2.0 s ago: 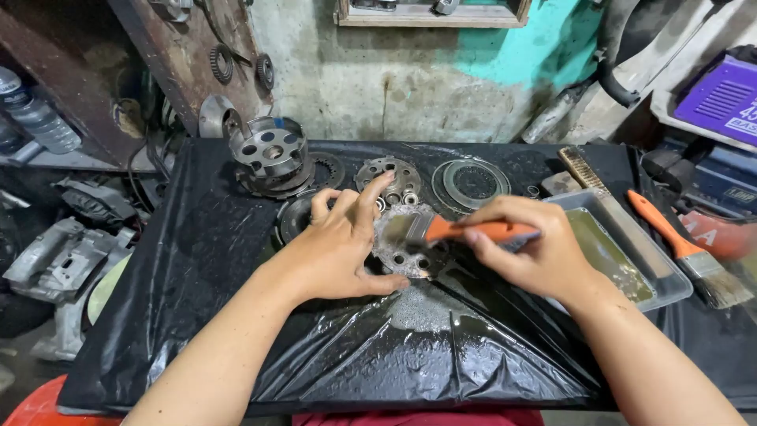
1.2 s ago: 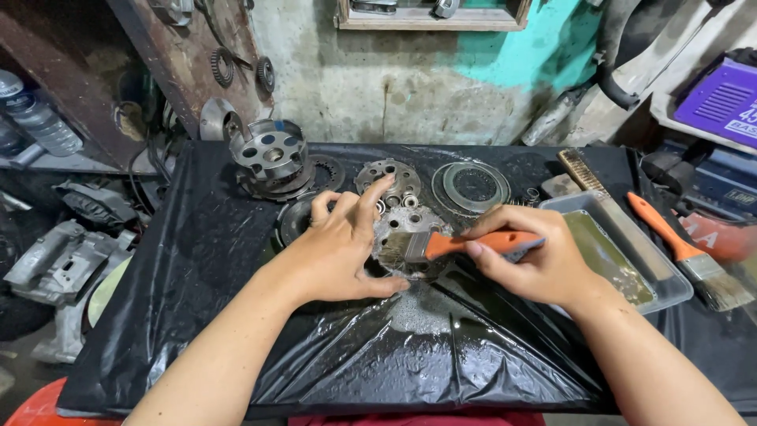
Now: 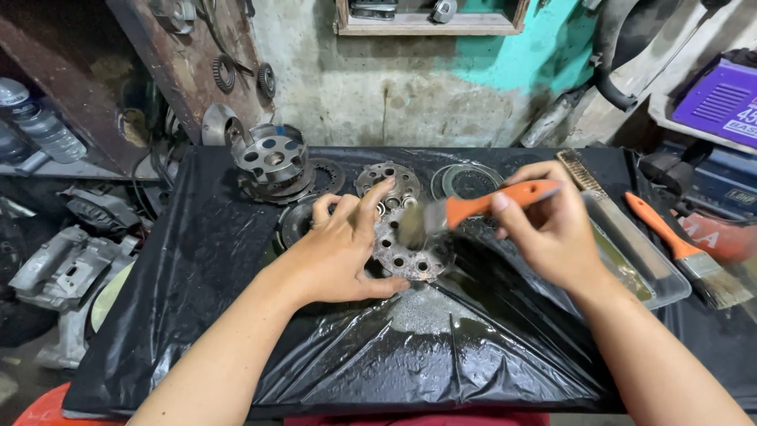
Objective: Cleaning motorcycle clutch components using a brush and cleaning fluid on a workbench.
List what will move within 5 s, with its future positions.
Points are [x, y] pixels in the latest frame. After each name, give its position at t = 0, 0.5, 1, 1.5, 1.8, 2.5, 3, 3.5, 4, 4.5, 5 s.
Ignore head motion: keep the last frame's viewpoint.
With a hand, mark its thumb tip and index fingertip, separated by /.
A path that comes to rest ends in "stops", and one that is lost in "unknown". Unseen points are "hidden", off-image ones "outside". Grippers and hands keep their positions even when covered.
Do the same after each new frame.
orange-handled paintbrush: [471, 208] [467, 218] [461, 228] [471, 225] [519, 204] [485, 220] [487, 219] [488, 213] stops
right hand: [496, 200]/[509, 183] [497, 197]/[501, 181] [488, 208]/[488, 195] [498, 199]/[506, 187] [557, 171]/[572, 160] [507, 192]/[514, 184] [515, 190]/[523, 180] [511, 187]/[520, 177] [505, 190]/[517, 178] [508, 192]/[523, 178] [505, 189]/[517, 180]

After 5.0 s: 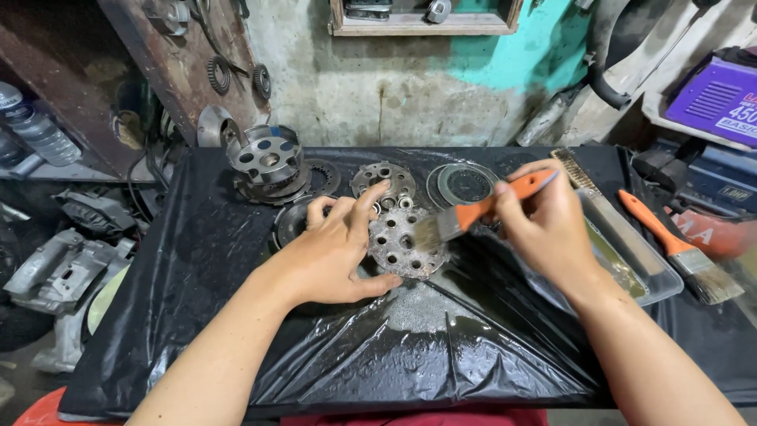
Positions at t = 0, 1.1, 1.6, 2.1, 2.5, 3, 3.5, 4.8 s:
orange-handled paintbrush: [483, 208] [495, 201] [495, 209] [494, 210] [513, 203] [512, 201] [508, 197] [467, 209]
right hand: [500, 186]/[511, 177] [513, 180]/[524, 171] [523, 190]/[543, 176] [525, 191]/[540, 176] [540, 178]/[559, 153] [539, 173]/[554, 154] [539, 171]/[553, 161] [482, 201]/[506, 185]

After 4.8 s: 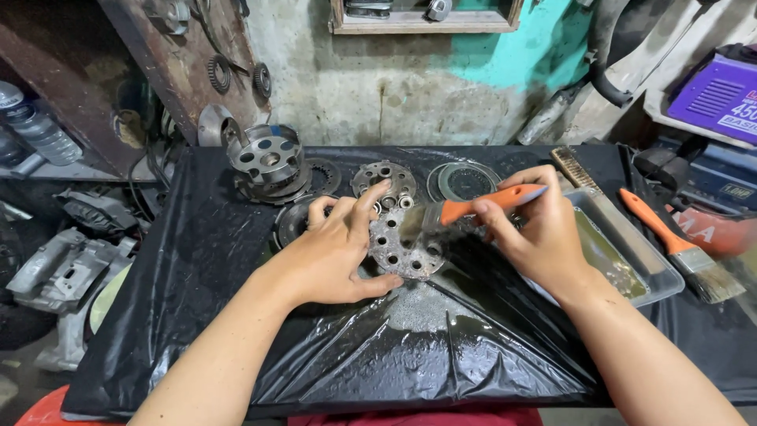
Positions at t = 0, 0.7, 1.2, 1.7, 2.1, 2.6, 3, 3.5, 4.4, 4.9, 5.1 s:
orange-handled paintbrush: [467, 208] [461, 214] [444, 219] [443, 220] [442, 227] [444, 224] [443, 224] [470, 201] [465, 210] [458, 212] [444, 233]
right hand: [482, 201]/[506, 185] [473, 213]/[486, 197] [452, 216]/[464, 203] [458, 214]/[476, 197] [455, 224]/[476, 207] [459, 224]/[483, 207] [455, 227]/[482, 214] [474, 209]/[500, 197] [470, 216]/[500, 209] [468, 220]/[499, 212] [453, 239]/[481, 227]

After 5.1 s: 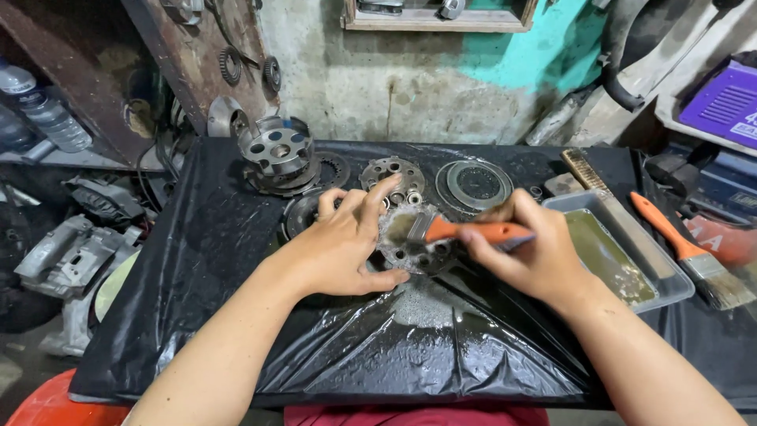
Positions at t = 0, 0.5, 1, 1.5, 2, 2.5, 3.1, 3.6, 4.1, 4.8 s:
orange-handled paintbrush: [454, 231] [460, 216] [475, 206] [482, 210] [484, 212] [481, 214] [495, 223] [489, 231] [490, 230] [500, 240]
right hand: [463, 237]/[492, 226] [470, 225]/[498, 216] [478, 211]/[509, 205] [486, 211]/[514, 208] [496, 211]/[524, 194] [505, 208]/[528, 187] [512, 213]/[526, 207] [506, 215]/[517, 199] [513, 214]/[521, 204] [519, 228]/[530, 214]

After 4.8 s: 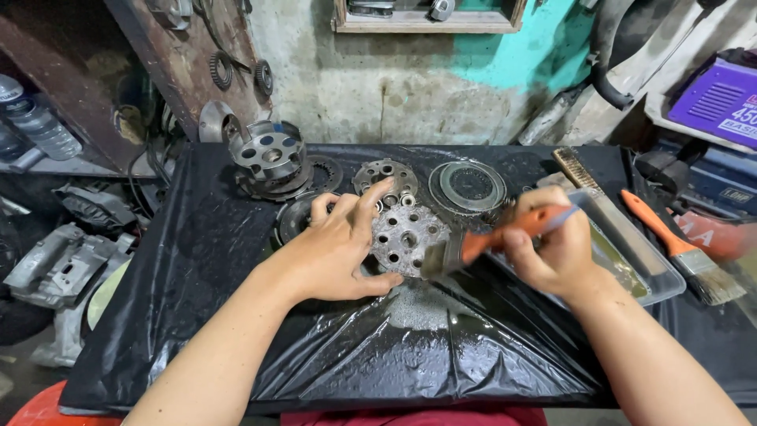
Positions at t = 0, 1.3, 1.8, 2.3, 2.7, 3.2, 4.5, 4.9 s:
orange-handled paintbrush: [492, 240] [486, 218] [460, 224] [457, 218] [488, 185] [500, 218] [462, 211] [486, 217]
right hand: [510, 228]/[521, 214] [501, 209]/[508, 191] [478, 211]/[481, 198] [477, 211]/[482, 195] [503, 181]/[515, 168] [523, 185]/[522, 182] [486, 200]/[486, 186] [509, 194]/[511, 186]

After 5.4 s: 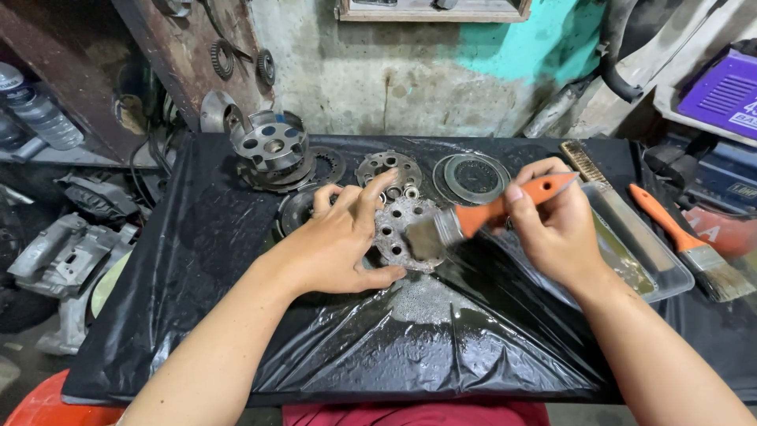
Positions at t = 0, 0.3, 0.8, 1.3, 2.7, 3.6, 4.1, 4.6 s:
orange-handled paintbrush: [486, 213] [451, 223] [452, 224] [472, 224] [504, 216] [499, 223] [496, 206] [489, 206]
right hand: [510, 191]/[510, 184] [469, 215]/[474, 203] [458, 219]/[468, 208] [494, 206]/[501, 200] [526, 186]/[542, 171] [522, 197]/[539, 172] [515, 190]/[532, 184] [497, 201]/[499, 193]

